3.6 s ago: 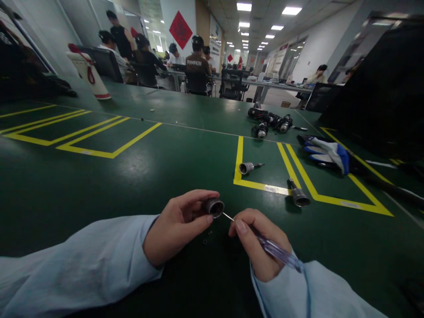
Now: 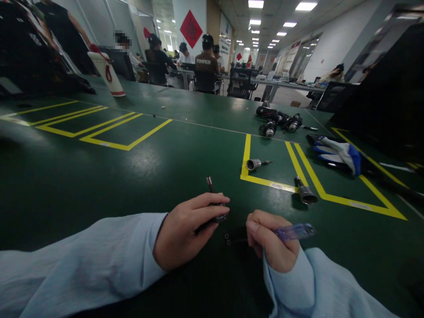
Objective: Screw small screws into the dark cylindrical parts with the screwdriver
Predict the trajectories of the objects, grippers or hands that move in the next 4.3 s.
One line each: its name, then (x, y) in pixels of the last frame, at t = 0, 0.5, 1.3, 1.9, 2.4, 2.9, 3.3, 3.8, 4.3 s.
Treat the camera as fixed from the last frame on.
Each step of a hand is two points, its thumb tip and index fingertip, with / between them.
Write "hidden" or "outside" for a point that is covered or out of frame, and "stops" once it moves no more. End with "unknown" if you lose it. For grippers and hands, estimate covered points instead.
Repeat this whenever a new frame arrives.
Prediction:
dark cylindrical metal part with shaft: (219, 216) (221, 201) (218, 206) (214, 219) (209, 271) (209, 267) (212, 271) (208, 271) (207, 270)
purple-handled screwdriver: (281, 233) (276, 227) (267, 260) (285, 228) (283, 249) outside outside outside outside
left hand: (216, 221)/(234, 210) (221, 202)/(223, 187) (226, 213)/(224, 199) (220, 222)/(222, 212) (215, 282)/(223, 253) (214, 282)/(218, 245) (218, 284)/(222, 251) (211, 272)/(216, 260) (207, 274)/(215, 257)
right hand: (248, 222)/(254, 251) (245, 219)/(252, 243) (240, 229)/(234, 242) (255, 213)/(260, 247) (246, 226)/(254, 265) (262, 282)/outside outside outside outside

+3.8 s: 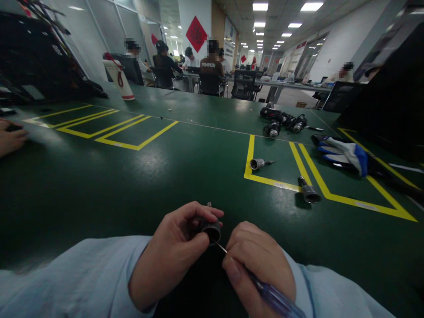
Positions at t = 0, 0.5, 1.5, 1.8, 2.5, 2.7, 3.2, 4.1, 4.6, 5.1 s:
dark cylindrical metal part with shaft: (211, 232) (211, 232) (205, 218) (205, 217) (210, 220) (208, 223) (207, 221) (208, 164) (216, 154) (219, 156)
purple-handled screwdriver: (265, 290) (264, 287) (262, 228) (270, 231) (264, 253) (261, 258) (257, 268) (243, 182) (242, 167) (244, 167)
left hand: (213, 234)/(217, 225) (210, 235)/(217, 223) (208, 218)/(211, 207) (207, 221)/(211, 206) (214, 223)/(218, 207) (212, 222)/(217, 213) (209, 217)/(217, 211) (212, 157)/(215, 156) (217, 147)/(221, 147) (221, 148)/(224, 149)
right hand: (226, 264)/(227, 277) (225, 262)/(226, 275) (234, 212)/(233, 233) (235, 216)/(241, 242) (233, 236)/(223, 245) (230, 240)/(221, 249) (225, 243)/(218, 253) (238, 170)/(227, 177) (227, 157)/(229, 160) (227, 158)/(228, 162)

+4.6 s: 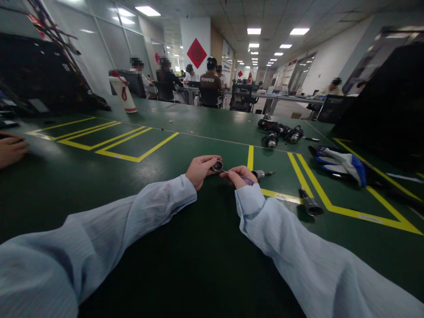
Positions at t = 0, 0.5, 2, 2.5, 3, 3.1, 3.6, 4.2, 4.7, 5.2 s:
left hand: (218, 159)/(221, 159) (222, 161)/(225, 161) (224, 162)/(226, 163) (225, 163)/(227, 164) (225, 163)/(226, 164) (225, 163)/(227, 164) (226, 181)/(228, 165) (226, 180)/(227, 165) stops
right hand: (228, 170)/(230, 173) (228, 170)/(229, 175) (230, 171)/(231, 176) (230, 171)/(231, 176) (232, 171)/(233, 176) (232, 171)/(233, 176) (234, 172)/(236, 175) (234, 172)/(237, 174) (235, 171)/(238, 172) (236, 170)/(239, 172)

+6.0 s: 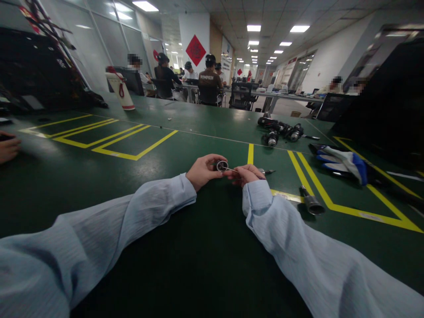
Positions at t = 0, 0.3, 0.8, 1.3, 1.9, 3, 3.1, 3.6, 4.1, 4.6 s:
right hand: (236, 168)/(239, 170) (235, 167)/(236, 172) (235, 168)/(235, 173) (234, 169)/(235, 173) (236, 168)/(238, 173) (235, 169)/(236, 175) (234, 170)/(235, 175) (235, 169)/(236, 174) (232, 171)/(231, 178) (234, 169)/(235, 174)

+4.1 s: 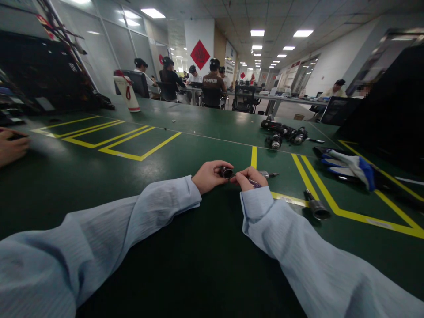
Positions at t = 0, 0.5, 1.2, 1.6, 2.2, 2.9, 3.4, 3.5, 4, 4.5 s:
dark cylindrical metal part with shaft: (227, 172) (226, 172) (227, 171) (226, 171) (225, 170) (222, 171) (221, 233) (219, 260) (222, 274) (205, 248)
purple-handled screwdriver: (251, 181) (253, 180) (248, 176) (248, 176) (247, 175) (255, 176) (260, 174) (259, 174) (270, 187) (244, 222)
left hand: (230, 183)/(232, 168) (229, 183)/(232, 167) (229, 182)/(232, 168) (229, 182)/(231, 167) (229, 181)/(231, 166) (229, 179)/(230, 167) (215, 247)/(233, 249) (212, 279)/(234, 283) outside/(246, 310) (212, 239)/(220, 233)
right hand: (236, 173)/(236, 180) (239, 171)/(239, 177) (239, 171)/(242, 174) (242, 170)/(244, 174) (239, 170)/(243, 172) (251, 170)/(251, 176) (257, 169)/(257, 175) (255, 168)/(256, 175) (247, 171)/(250, 184) (221, 215)/(236, 248)

